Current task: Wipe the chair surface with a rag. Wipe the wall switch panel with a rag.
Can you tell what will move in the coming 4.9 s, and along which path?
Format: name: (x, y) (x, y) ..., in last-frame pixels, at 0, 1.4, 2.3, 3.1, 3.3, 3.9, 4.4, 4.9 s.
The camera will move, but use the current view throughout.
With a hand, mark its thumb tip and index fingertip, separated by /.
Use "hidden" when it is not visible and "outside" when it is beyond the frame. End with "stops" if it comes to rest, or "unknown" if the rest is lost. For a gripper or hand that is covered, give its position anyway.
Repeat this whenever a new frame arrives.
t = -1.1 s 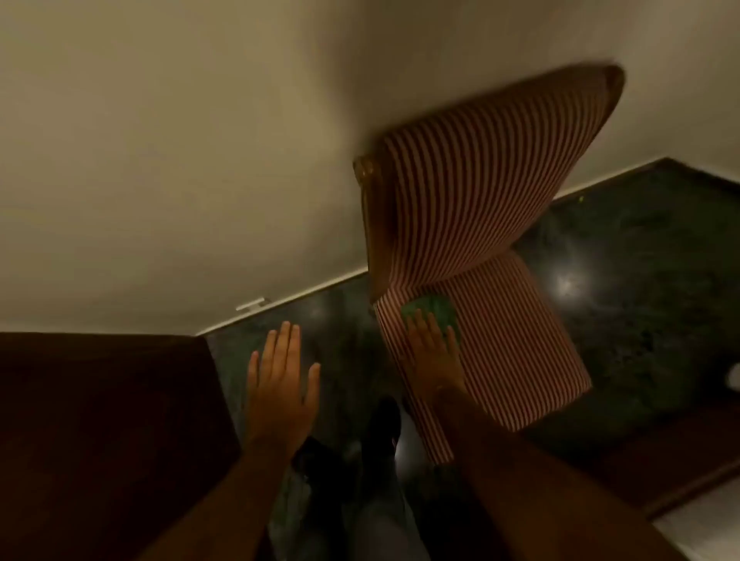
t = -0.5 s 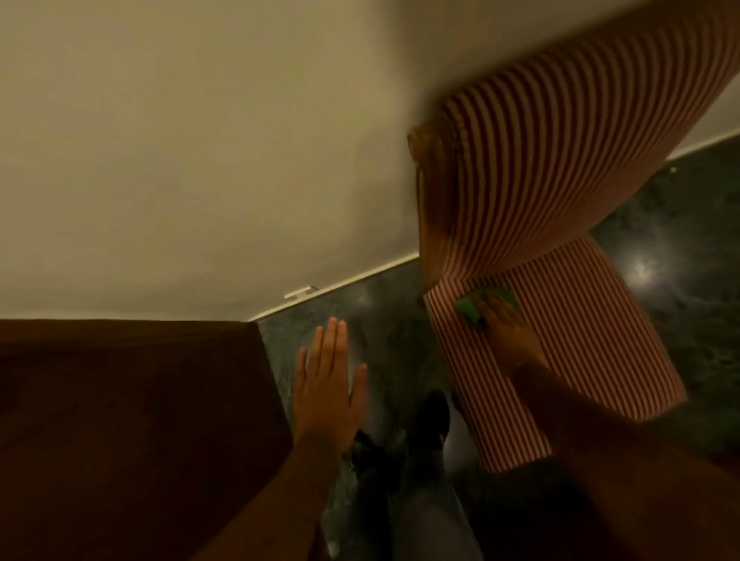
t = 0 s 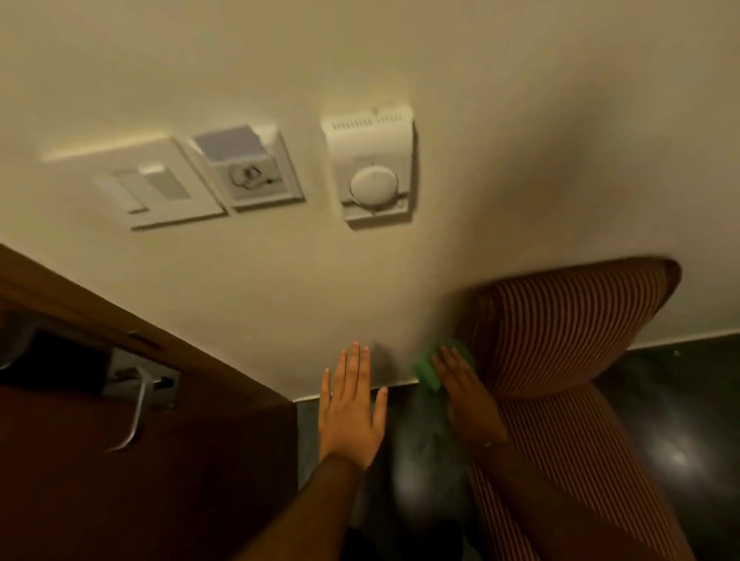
green rag: (442, 364) (266, 221) (240, 235) (249, 219) (272, 207) (276, 202) (286, 203) (233, 213)
left hand: (380, 388)/(359, 347) (81, 28)/outside (80, 25)/outside (81, 28)/outside (83, 28)/outside (88, 32)/outside (74, 27)/outside (83, 29)/outside
right hand: (455, 404)/(438, 358) (272, 239)/(268, 208) (258, 253)/(221, 210) (276, 238)/(241, 193) (289, 242)/(267, 183) (289, 236)/(273, 178) (292, 218)/(296, 183) (236, 225)/(221, 191)

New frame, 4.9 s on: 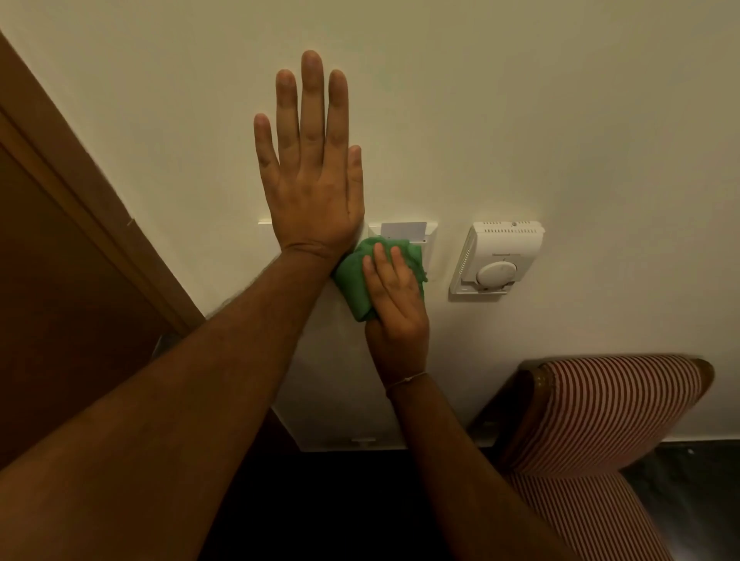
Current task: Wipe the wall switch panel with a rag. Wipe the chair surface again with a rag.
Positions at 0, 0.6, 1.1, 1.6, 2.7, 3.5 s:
green rag: (378, 274) (373, 276) (386, 281) (395, 278) (732, 122) (572, 507)
left hand: (344, 143)/(317, 74) (345, 142)/(315, 81) (342, 142)/(315, 77) (345, 141)/(315, 78) (491, 265)/(478, 189) (509, 502)/(496, 461)
right hand: (377, 284)/(374, 256) (377, 284)/(369, 257) (394, 293)/(377, 260) (404, 286)/(391, 257) (707, 197)/outside (572, 530)/(564, 498)

